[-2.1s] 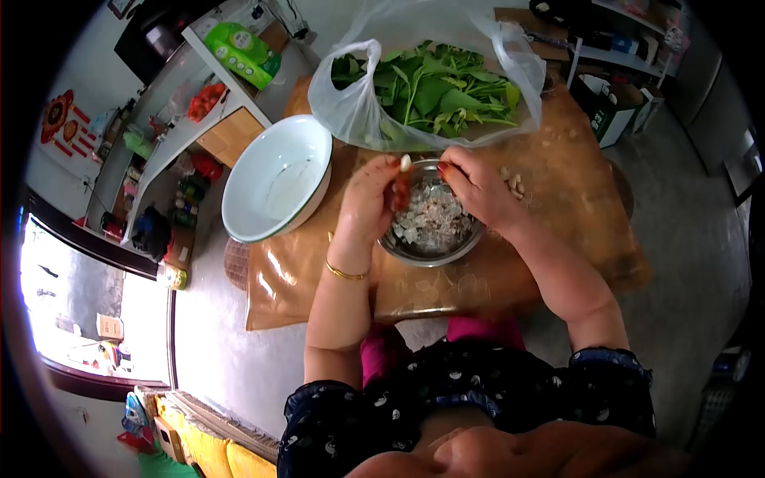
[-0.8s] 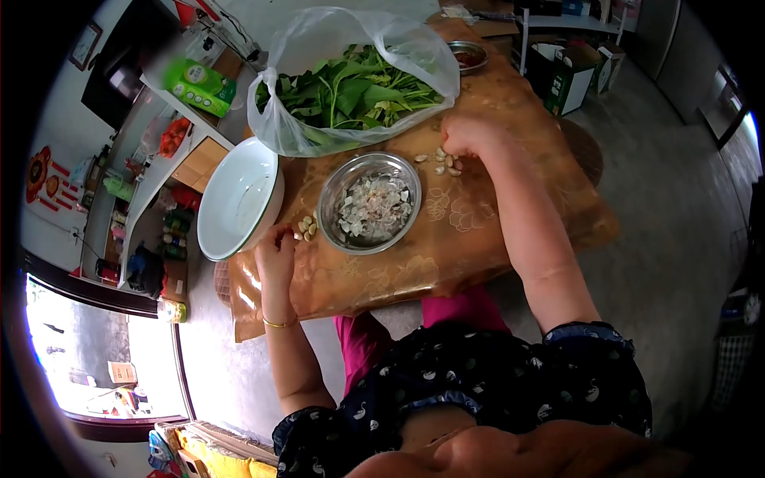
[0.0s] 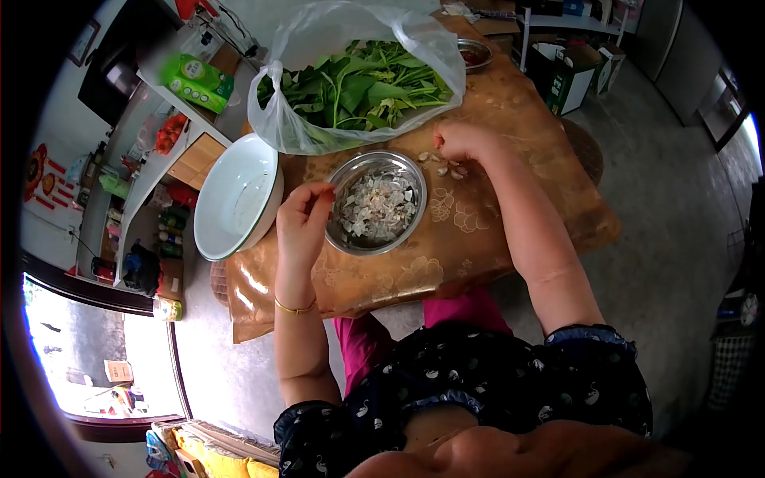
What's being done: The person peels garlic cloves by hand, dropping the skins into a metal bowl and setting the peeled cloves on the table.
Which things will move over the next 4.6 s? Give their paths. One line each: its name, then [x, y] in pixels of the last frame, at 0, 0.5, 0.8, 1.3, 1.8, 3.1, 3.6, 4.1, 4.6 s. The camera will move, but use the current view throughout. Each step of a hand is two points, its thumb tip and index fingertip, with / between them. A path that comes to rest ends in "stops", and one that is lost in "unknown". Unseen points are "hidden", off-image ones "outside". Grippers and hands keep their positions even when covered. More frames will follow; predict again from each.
curved garlic clove: hidden [394, 162] [357, 163] [362, 163] stops
left hand: [327, 196]/[331, 189] [363, 160]/[388, 155] [353, 162]/[378, 154] [340, 155]/[372, 150] [359, 175]/[364, 165] [356, 176]/[361, 160] stops
right hand: [448, 156]/[447, 155] [407, 166]/[392, 159] [378, 172]/[363, 165] [379, 172]/[366, 165] [372, 168]/[370, 156] [369, 174]/[370, 181] [370, 172]/[365, 182] [376, 169]/[373, 180] [375, 170]/[371, 178]

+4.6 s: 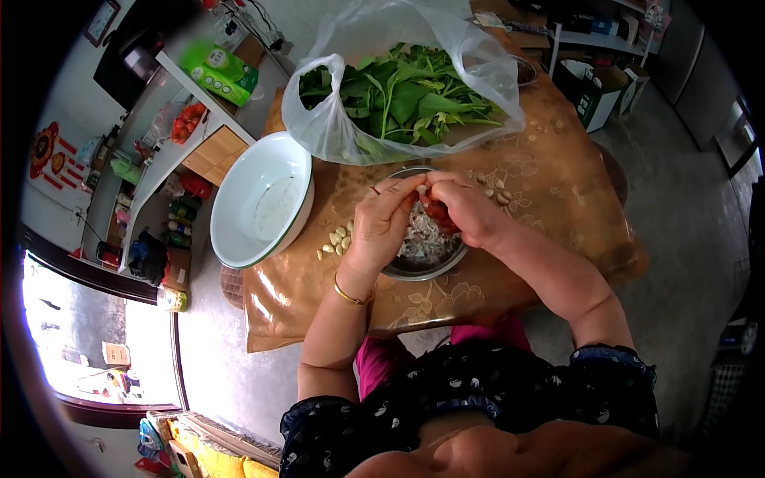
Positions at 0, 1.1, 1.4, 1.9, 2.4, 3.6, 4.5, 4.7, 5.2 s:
curved garlic clove: [421, 189] [409, 188] [394, 179] [396, 180] [405, 183] [419, 191] [404, 185] stops
left hand: [412, 196]/[421, 177] [398, 188]/[405, 177] [386, 179]/[396, 171] [391, 182]/[399, 171] [400, 190]/[407, 172] [411, 197]/[420, 180] [397, 186]/[409, 180] [391, 182]/[401, 174] [394, 189]/[400, 178]
right hand: [430, 191]/[426, 200] [430, 193]/[425, 201] [424, 201]/[426, 213] [423, 216]/[430, 211] [427, 205]/[432, 198] [426, 191]/[427, 186] [424, 193]/[423, 196] [424, 202]/[424, 203] [419, 209]/[424, 203]

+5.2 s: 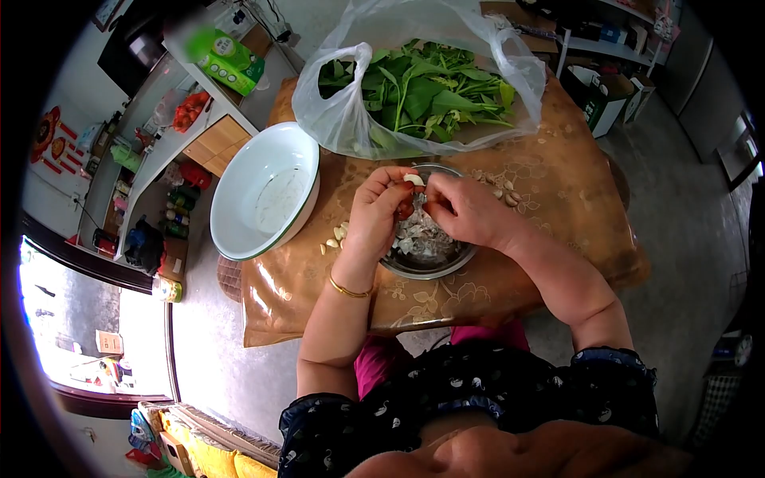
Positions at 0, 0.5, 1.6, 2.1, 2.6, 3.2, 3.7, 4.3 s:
curved garlic clove: [414, 179] [423, 182] [428, 187] [429, 189] [428, 187] [414, 177] stops
left hand: [407, 184]/[413, 174] [418, 191]/[423, 177] [422, 196]/[426, 184] [422, 197]/[426, 185] [419, 197]/[425, 185] [404, 181]/[418, 174] [402, 181]/[415, 173] [403, 180]/[414, 166]
right hand: [431, 206]/[436, 200] [435, 191]/[438, 187] [439, 185]/[439, 184] [439, 188]/[438, 184] [442, 186]/[438, 184] [438, 191]/[434, 195] [440, 199]/[436, 204] [441, 199]/[438, 196]

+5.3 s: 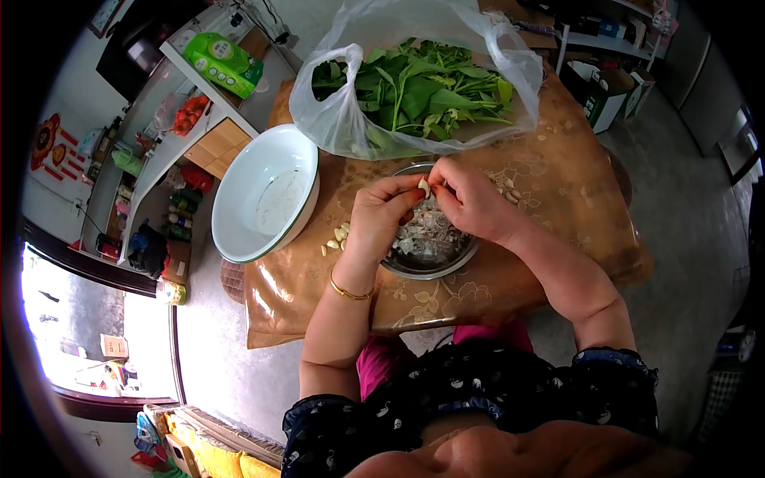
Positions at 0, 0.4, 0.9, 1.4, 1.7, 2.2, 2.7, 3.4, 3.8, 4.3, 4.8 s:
curved garlic clove: [424, 186] [421, 183] [415, 182] [418, 181] [423, 185] [426, 187] [420, 184] [411, 179] [413, 184] stops
left hand: [419, 196]/[423, 180] [415, 193]/[423, 177] [410, 190]/[420, 171] [414, 190]/[419, 173] [421, 197]/[424, 180] [419, 197]/[425, 180] [412, 191]/[421, 174] [400, 183]/[409, 170] [401, 181]/[409, 172] [408, 184]/[413, 174] [408, 185]/[410, 175]

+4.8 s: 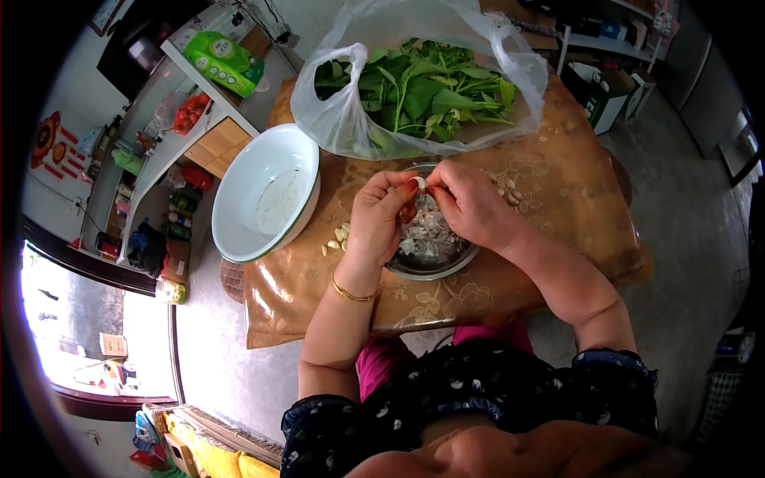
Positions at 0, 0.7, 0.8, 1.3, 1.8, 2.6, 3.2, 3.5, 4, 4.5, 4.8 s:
left hand: [410, 185]/[412, 176] [411, 188]/[415, 177] [412, 189]/[415, 179] [413, 188]/[417, 179] [410, 184]/[418, 176] [405, 186]/[411, 171] [410, 187]/[411, 173] [416, 194]/[418, 179] [421, 197]/[427, 185] [421, 194]/[423, 178] [423, 197]/[426, 175]
right hand: [435, 190]/[438, 183] [436, 192]/[441, 187] [436, 194]/[443, 188] [439, 195]/[439, 188] [436, 194]/[435, 194] [450, 186]/[442, 184] [435, 188]/[433, 186] [436, 186]/[434, 186] [442, 190]/[441, 190] stops

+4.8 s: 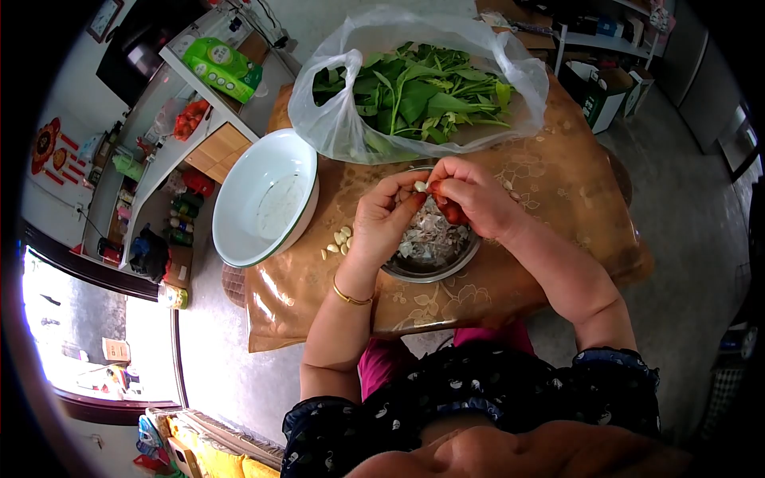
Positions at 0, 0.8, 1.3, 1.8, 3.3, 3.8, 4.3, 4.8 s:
curved garlic clove: [420, 186] [404, 180] [415, 183] [416, 185] [419, 190] stops
left hand: [420, 200]/[422, 178] [395, 182]/[403, 171] [411, 190]/[415, 179] [411, 190]/[412, 183] [418, 198]/[420, 187] stops
right hand: [438, 187]/[432, 189] [434, 202]/[433, 196] [434, 191]/[431, 183] stops

